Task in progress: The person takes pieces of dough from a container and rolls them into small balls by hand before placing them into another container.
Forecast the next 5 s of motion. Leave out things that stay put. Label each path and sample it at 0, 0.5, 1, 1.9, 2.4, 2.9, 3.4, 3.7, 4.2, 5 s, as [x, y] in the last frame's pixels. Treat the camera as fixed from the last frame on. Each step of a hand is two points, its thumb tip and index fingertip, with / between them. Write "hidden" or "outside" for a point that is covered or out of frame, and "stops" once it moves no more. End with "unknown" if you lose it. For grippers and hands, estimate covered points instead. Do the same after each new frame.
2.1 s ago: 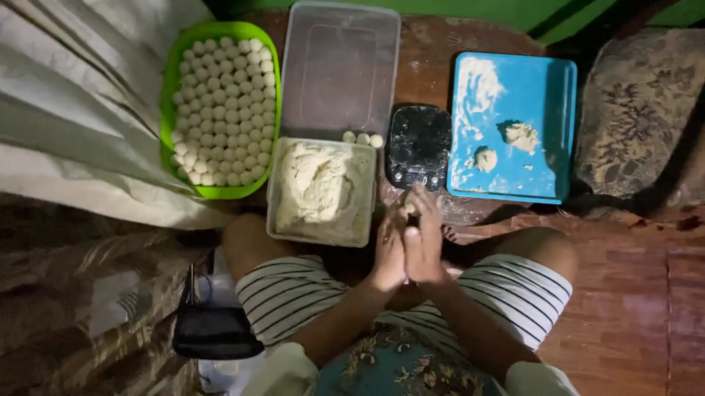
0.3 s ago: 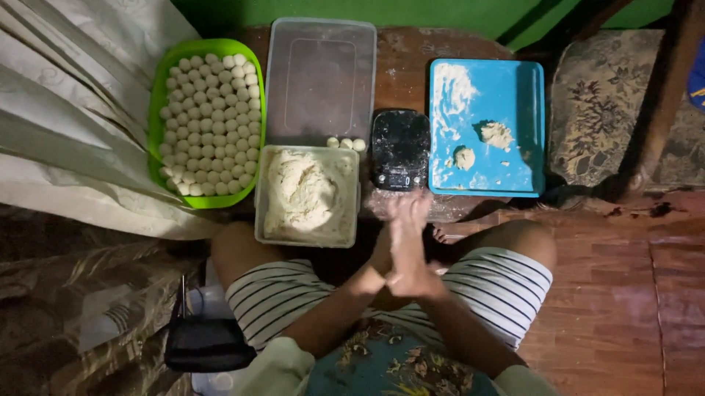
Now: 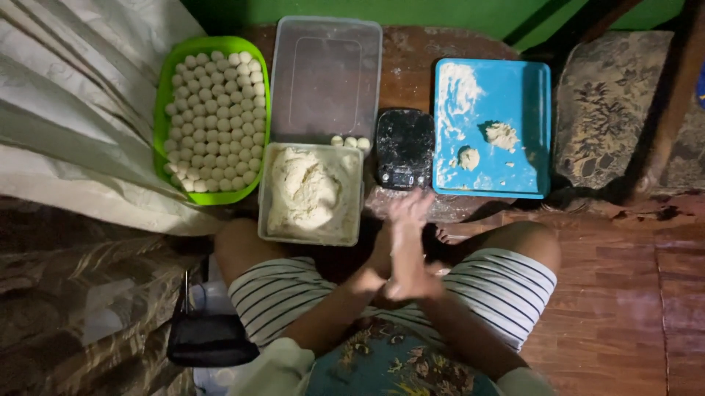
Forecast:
small dough ball: hidden hidden hidden [381, 237] [376, 195] [372, 159] [369, 128] stops
left hand: [376, 202]/[412, 190] [407, 227]/[416, 201] [393, 265]/[363, 203] [383, 205]/[388, 210] [351, 118]/[348, 112] [369, 112]/[366, 113] [369, 118]/[370, 113] [368, 128]/[371, 121] [367, 127]/[368, 119] [251, 204]/[244, 191]
right hand: [384, 305]/[405, 209] [391, 243]/[395, 209] [435, 193]/[430, 193] [455, 227]/[485, 183] [467, 193]/[496, 172] [454, 182]/[486, 163] [447, 183]/[476, 163] [447, 183]/[477, 164] [448, 183]/[480, 164] [378, 214]/[380, 192]

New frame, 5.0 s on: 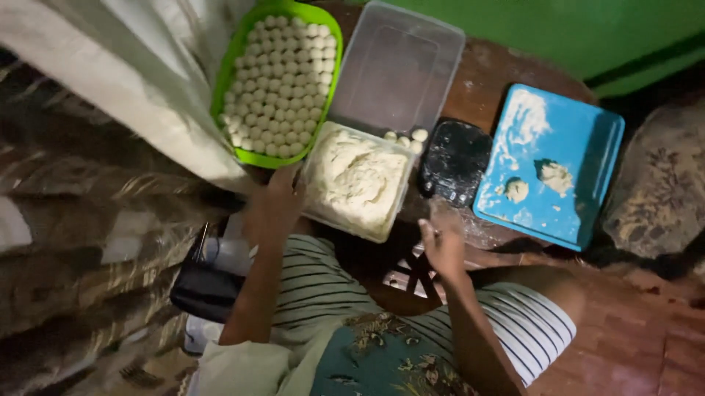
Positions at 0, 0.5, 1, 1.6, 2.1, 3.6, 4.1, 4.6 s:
left hand: [301, 177]/[295, 163] [305, 187]/[300, 184] [307, 182]/[303, 192] [307, 193]/[292, 173] [307, 162]/[300, 168] [311, 141]/[309, 133] [357, 165]/[370, 153] [358, 215]/[355, 159]
right hand: [419, 221]/[427, 201] [359, 215]/[358, 176] [380, 224]/[376, 206] [508, 132]/[535, 122] [525, 116]/[522, 117] [560, 124]/[534, 116] [371, 169]/[364, 159] [358, 210]/[353, 170]

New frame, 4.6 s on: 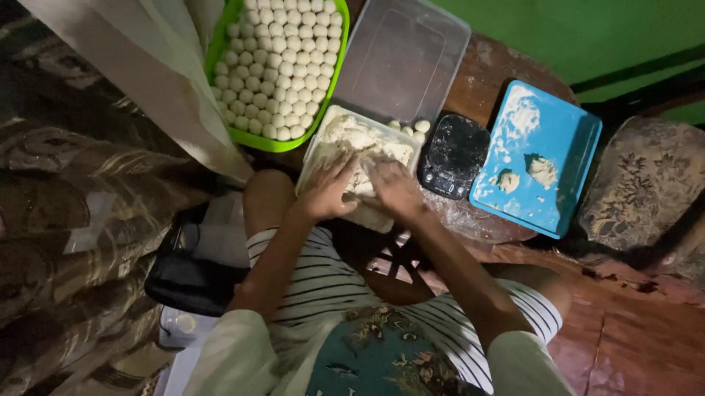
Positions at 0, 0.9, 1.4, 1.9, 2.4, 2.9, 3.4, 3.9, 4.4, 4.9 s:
left hand: [363, 206]/[364, 149] [366, 209]/[360, 160] [353, 178]/[348, 151] [377, 199]/[345, 152] [358, 198]/[343, 154] [345, 171]/[337, 154] [340, 174]/[334, 153] [343, 175]/[336, 152] [353, 194]/[336, 150] [352, 182]/[334, 147]
right hand: [361, 201]/[359, 159] [374, 212]/[384, 193] [377, 188]/[378, 185] [375, 211]/[374, 182] [370, 173]/[369, 178] [363, 198]/[370, 188] [376, 172]/[366, 183] [361, 192]/[353, 181] [365, 189]/[350, 176] [358, 181]/[352, 174]

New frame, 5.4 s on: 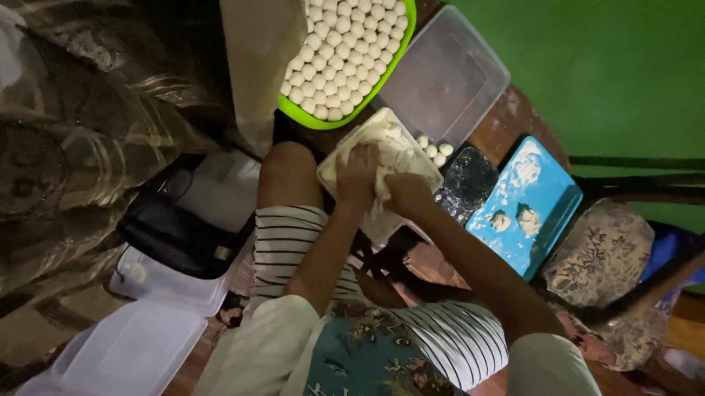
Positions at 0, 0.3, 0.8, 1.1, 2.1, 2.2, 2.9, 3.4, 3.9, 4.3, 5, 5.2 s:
large torn chunk of dough: hidden hidden hidden hidden hidden hidden [406, 227] [403, 224] [494, 166] [549, 214] [553, 216] [567, 215]
left hand: [373, 155]/[370, 145] [375, 155]/[370, 150] [375, 156]/[370, 147] [377, 154]/[369, 146] [373, 158]/[371, 148] [374, 156]/[372, 149] [370, 167]/[370, 146] [371, 162]/[366, 146] [371, 151]/[366, 147] [372, 156]/[370, 146] [368, 173]/[367, 146] [365, 177]/[365, 145]
right hand: [384, 202]/[391, 187] [387, 213]/[387, 191] [390, 209]/[386, 183] [390, 208]/[390, 171] [395, 210]/[388, 194] [396, 215]/[390, 196] [398, 228]/[396, 212] [419, 221]/[410, 215] [559, 179]/[522, 145] [538, 223]/[548, 208] [523, 221]/[538, 214] [546, 218]/[558, 211]

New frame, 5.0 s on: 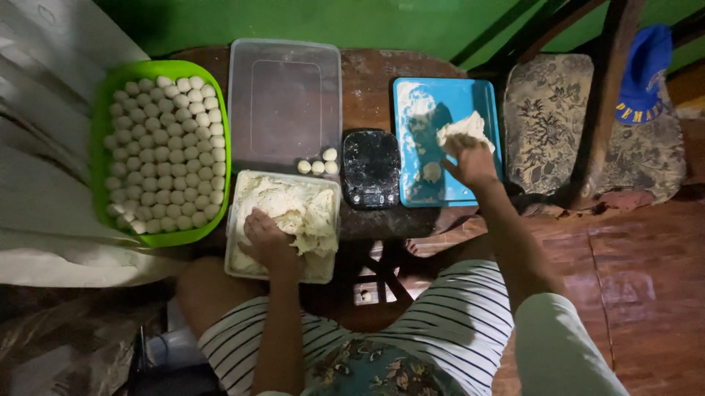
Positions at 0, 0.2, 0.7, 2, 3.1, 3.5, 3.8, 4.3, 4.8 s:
large torn chunk of dough: [465, 133] [472, 124] [462, 134] [451, 151] stops
left hand: [280, 228]/[254, 213] [284, 231]/[254, 212] [279, 227]/[252, 214] [295, 238]/[256, 210] [279, 241]/[285, 202] [273, 214]/[269, 201] [287, 230]/[274, 198] [269, 238]/[242, 197] [280, 248]/[268, 225]
right hand: [442, 159]/[450, 142] [454, 144]/[459, 130] [468, 126]/[470, 126] [314, 270]/[312, 221] [313, 253]/[297, 206] [316, 253]/[300, 227] [327, 267]/[317, 252] [339, 262]/[341, 251] [323, 220]/[325, 212]

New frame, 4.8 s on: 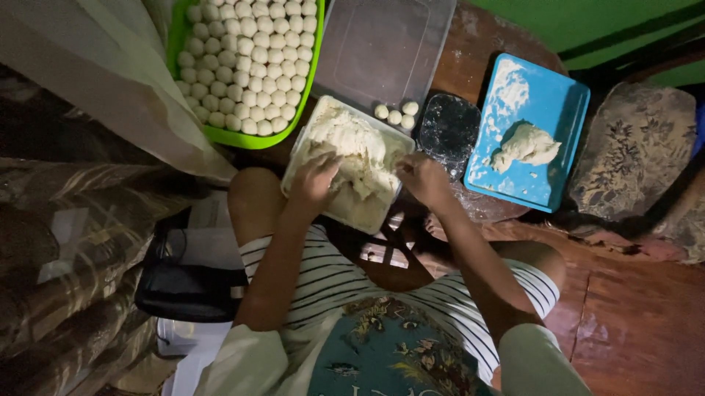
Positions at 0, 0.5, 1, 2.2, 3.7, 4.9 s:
square plastic tub of dough: [348, 164] [347, 165] [355, 166] [357, 157] stops
left hand: [343, 184]/[338, 157] [344, 179]/[342, 153] [318, 168]/[320, 143] [311, 142]/[303, 138] [307, 138]/[298, 132] [315, 143]/[299, 131]
right hand: [397, 171]/[399, 164] [423, 165]/[419, 161] [367, 186]/[368, 163] [332, 155]/[349, 144] [330, 177]/[336, 153] [338, 172]/[335, 163]

